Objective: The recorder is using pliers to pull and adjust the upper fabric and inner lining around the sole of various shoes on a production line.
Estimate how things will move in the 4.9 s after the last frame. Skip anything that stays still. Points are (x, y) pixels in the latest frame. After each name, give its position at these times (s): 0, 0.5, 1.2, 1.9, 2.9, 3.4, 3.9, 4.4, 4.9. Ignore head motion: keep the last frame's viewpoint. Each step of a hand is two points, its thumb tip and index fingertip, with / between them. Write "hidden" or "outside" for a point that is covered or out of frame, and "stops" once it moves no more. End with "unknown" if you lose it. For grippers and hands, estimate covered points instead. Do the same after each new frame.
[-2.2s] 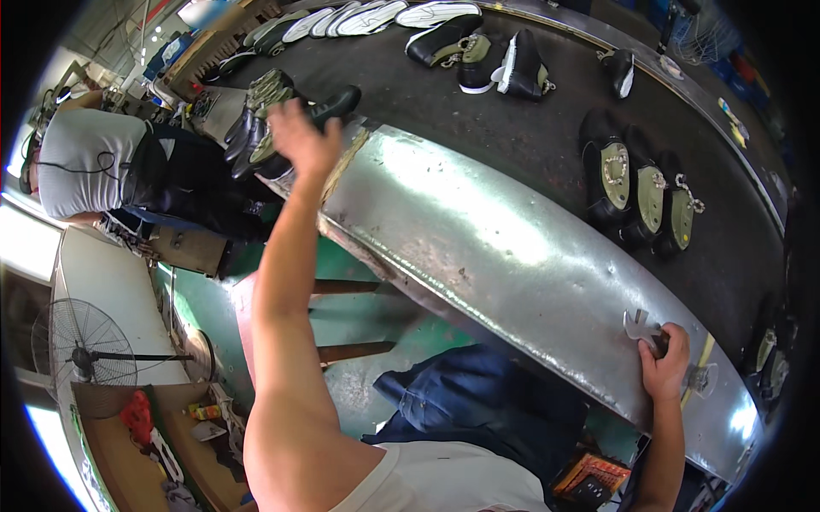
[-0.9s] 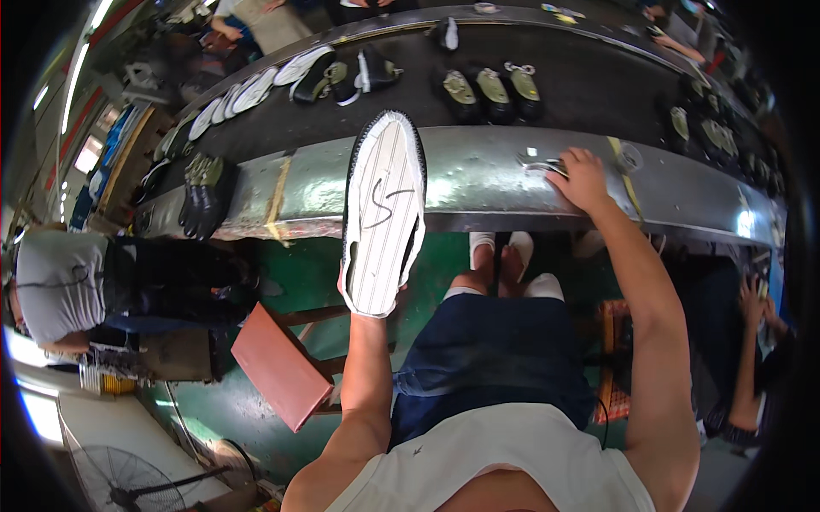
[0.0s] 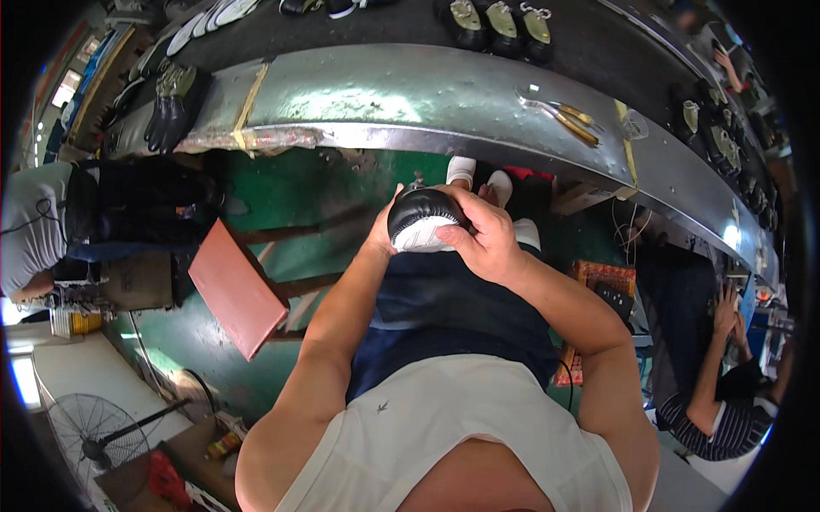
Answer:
black shoe with white underside on green last: (425, 220) (420, 219) (447, 207) (446, 230) (443, 254) (432, 236) (432, 240) (405, 223) (394, 254)
left hand: (395, 183)/(436, 190) (392, 187)/(428, 192) (413, 226)/(440, 224) (436, 269)/(432, 235) (418, 230)/(439, 234) (405, 245)/(426, 234) (419, 265)/(423, 240) (437, 230)/(389, 185) (379, 257)/(381, 210)
right hand: (435, 231)/(433, 189) (429, 237)/(425, 194) (495, 119)/(454, 125) (472, 149)/(453, 144) (457, 199)/(434, 215) (453, 224)/(454, 194) (447, 239)/(448, 193) (410, 282)/(420, 224) (421, 292)/(411, 266)

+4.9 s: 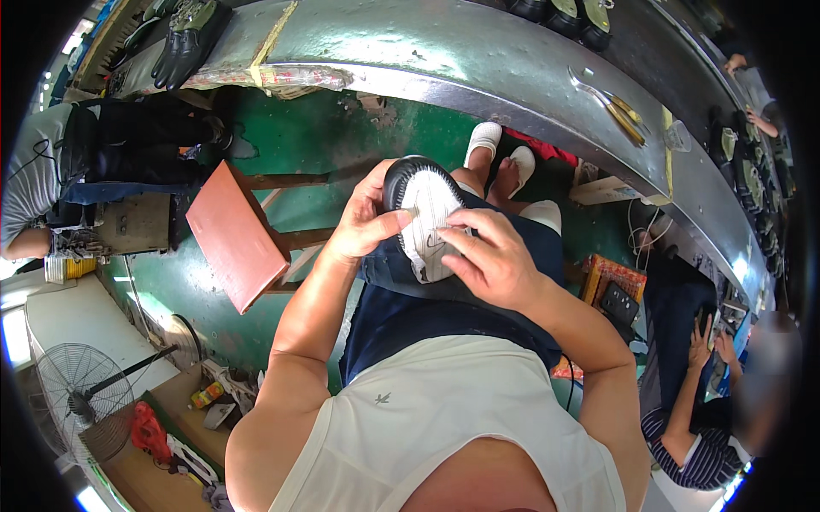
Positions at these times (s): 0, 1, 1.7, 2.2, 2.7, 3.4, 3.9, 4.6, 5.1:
black shoe with white underside on green last: (424, 218) (443, 261) (433, 219) (408, 205) (410, 206) (445, 243) (502, 272) (500, 270) (495, 243)
metal pliers with yellowish handles: (611, 104) (611, 104) (611, 104) (606, 102) (606, 104) (608, 107) (623, 173) (543, 284) (530, 284)
left hand: (408, 219)/(416, 166) (434, 292)/(451, 227) (433, 210)/(422, 177) (385, 176)/(390, 147) (379, 160)/(390, 147) (443, 201)/(448, 174) (515, 217)/(523, 181) (502, 210)/(516, 189) (492, 168)/(511, 173)
right hand: (447, 264)/(443, 234) (461, 261)/(447, 236) (616, 113)/(638, 100) (606, 119)/(625, 108) (609, 121)/(627, 113) (605, 121)/(622, 110) (611, 195)/(614, 173) (527, 305)/(519, 298) (530, 312)/(529, 296)

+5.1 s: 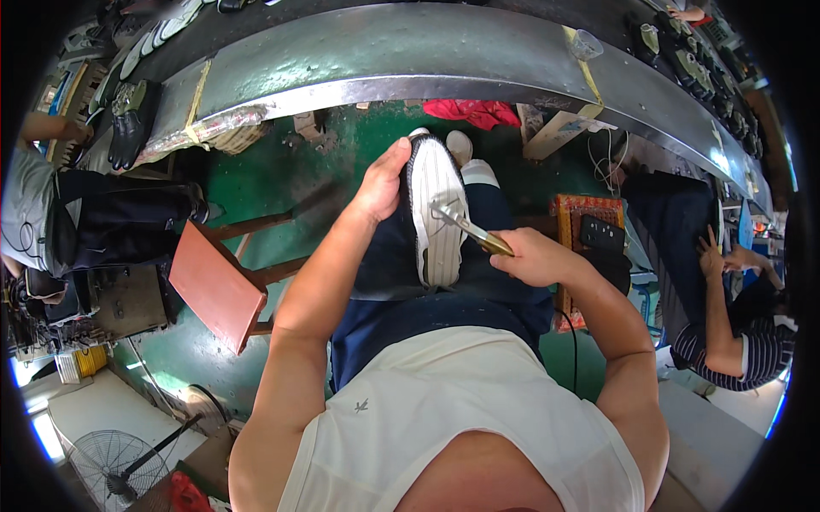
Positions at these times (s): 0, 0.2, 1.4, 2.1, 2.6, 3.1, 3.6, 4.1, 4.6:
metal pliers with yellowish handles: (471, 229) (462, 246) (464, 241) (457, 237) (441, 224) (445, 220) (451, 227) (462, 211) (461, 225)
left hand: (404, 140)/(428, 139) (404, 136)/(427, 140) (411, 137)/(429, 132) (429, 131)/(452, 146) (417, 131)/(442, 147) (418, 131)/(444, 150) (423, 135)/(446, 151) (434, 136)/(457, 155) (435, 137)/(458, 154)
right hand: (492, 262)/(488, 248) (486, 275)/(478, 253) (483, 278)/(475, 266) (472, 267)/(471, 263) (462, 250)/(462, 242) (467, 246)/(467, 242) (454, 250)/(449, 253) (480, 227)/(483, 219) (465, 250)/(455, 254)

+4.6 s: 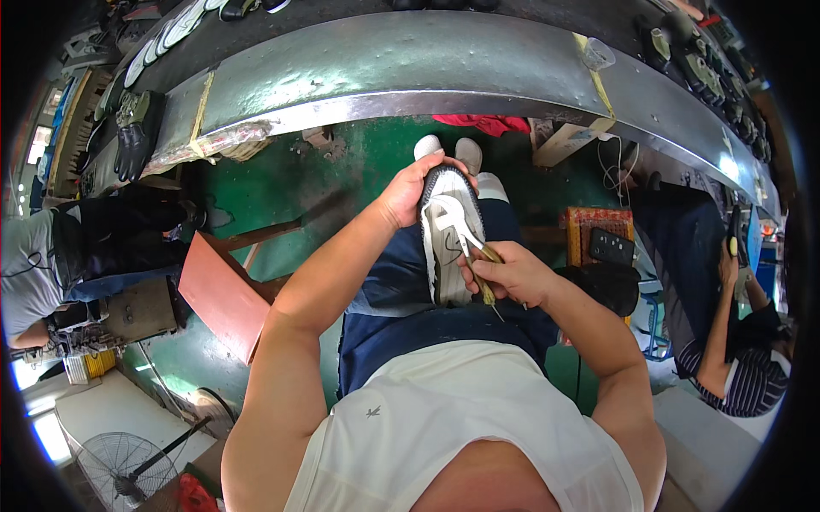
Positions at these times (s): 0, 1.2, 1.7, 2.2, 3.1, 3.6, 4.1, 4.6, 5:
black shoe with white underside on green last: (450, 234) (455, 231) (460, 237) (455, 219) (466, 216) (466, 216) (467, 215) (460, 222) (458, 223)
metal pliers with yellowish handles: (469, 243) (477, 227) (482, 236) (489, 238) (485, 211) (481, 204) (509, 189) (502, 181) (493, 178)
left hand: (444, 152)/(467, 170) (448, 151)/(470, 167) (457, 158)/(477, 177) (449, 141)/(475, 162) (460, 135)/(488, 164) (464, 135)/(490, 162) (457, 168)/(466, 150) (444, 162)/(454, 154) (444, 159)/(451, 154)
right hand: (473, 269)/(463, 271) (478, 256)/(478, 252) (491, 266)/(499, 263) (494, 273)/(483, 271) (497, 244)/(500, 243) (482, 232)/(485, 228) (538, 214)/(533, 174) (516, 195)/(518, 183) (518, 195)/(514, 154)

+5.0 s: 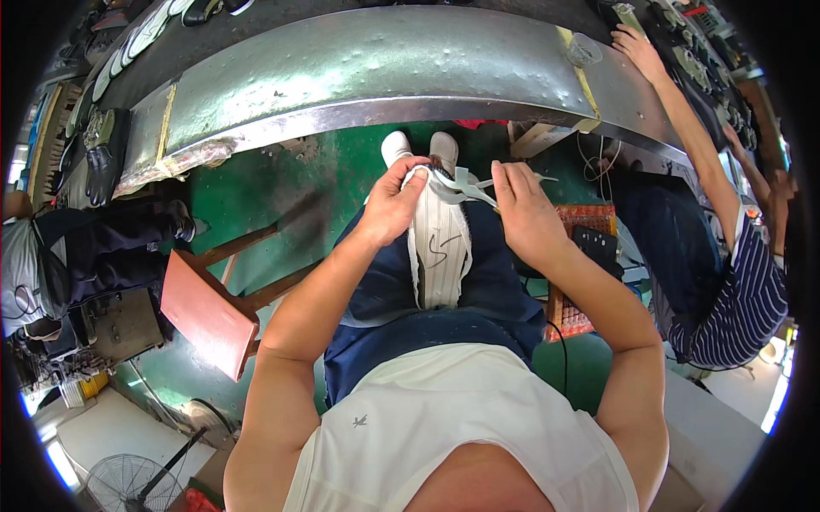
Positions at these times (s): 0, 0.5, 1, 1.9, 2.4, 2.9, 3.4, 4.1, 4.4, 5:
black shoe with white underside on green last: (438, 238) (432, 237) (431, 240) (435, 242) (430, 242) (421, 237) (413, 240) (422, 239) (415, 240) (421, 238)
metal pliers with yellowish handles: (474, 191) (468, 188) (463, 199) (474, 201) (471, 199) (457, 204) (458, 209) (452, 210) (452, 205) (453, 216)
left hand: (422, 171)/(429, 164) (414, 176)/(421, 165) (421, 168)/(425, 169) (432, 172)/(426, 168) (423, 172)/(414, 170) (417, 175)/(407, 162) (400, 180)/(393, 171) (411, 172)/(410, 170) (402, 178)/(402, 171) (407, 176)/(403, 168)
right hand: (500, 208)/(496, 166) (481, 217)/(479, 197) (496, 219)/(494, 189) (498, 224)/(494, 185) (471, 225)/(476, 215) (481, 229)/(480, 191) (449, 224)/(451, 233) (467, 229)/(474, 218) (454, 234)/(453, 228) (463, 237)/(472, 230)

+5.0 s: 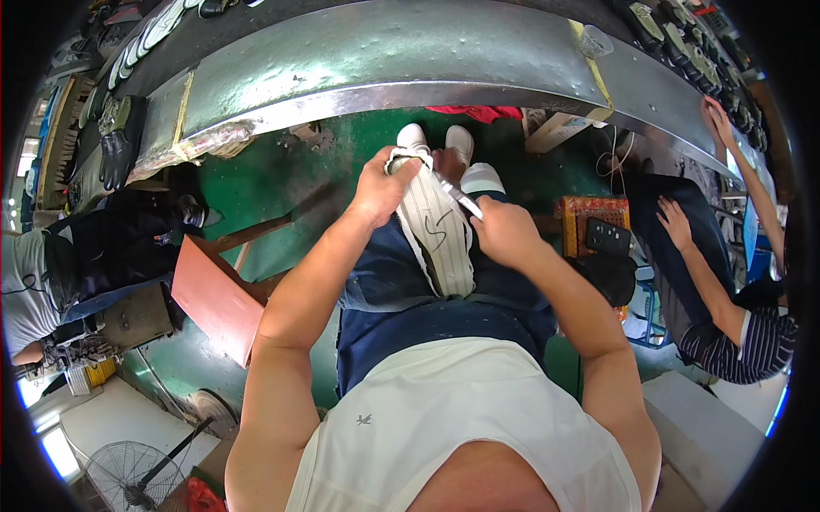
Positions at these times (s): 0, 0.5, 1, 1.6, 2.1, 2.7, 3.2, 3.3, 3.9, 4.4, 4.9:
left hand: (421, 161)/(416, 154) (433, 159)/(425, 153) (428, 167)/(422, 154) (432, 175)/(422, 154) (423, 174)/(412, 154) (438, 174)/(420, 152) (434, 177)/(411, 157) (431, 179)/(409, 159) (422, 180)/(408, 156) (426, 184)/(404, 158) (434, 189)/(415, 160)
right hand: (476, 223)/(485, 217) (488, 216)/(494, 196) (484, 221)/(485, 208) (480, 228)/(487, 218) (492, 230)/(489, 199) (500, 220)/(501, 187) (497, 229)/(501, 215) (490, 229)/(497, 219) (461, 229)/(467, 234) (486, 231)/(487, 204) (498, 235)/(504, 225)

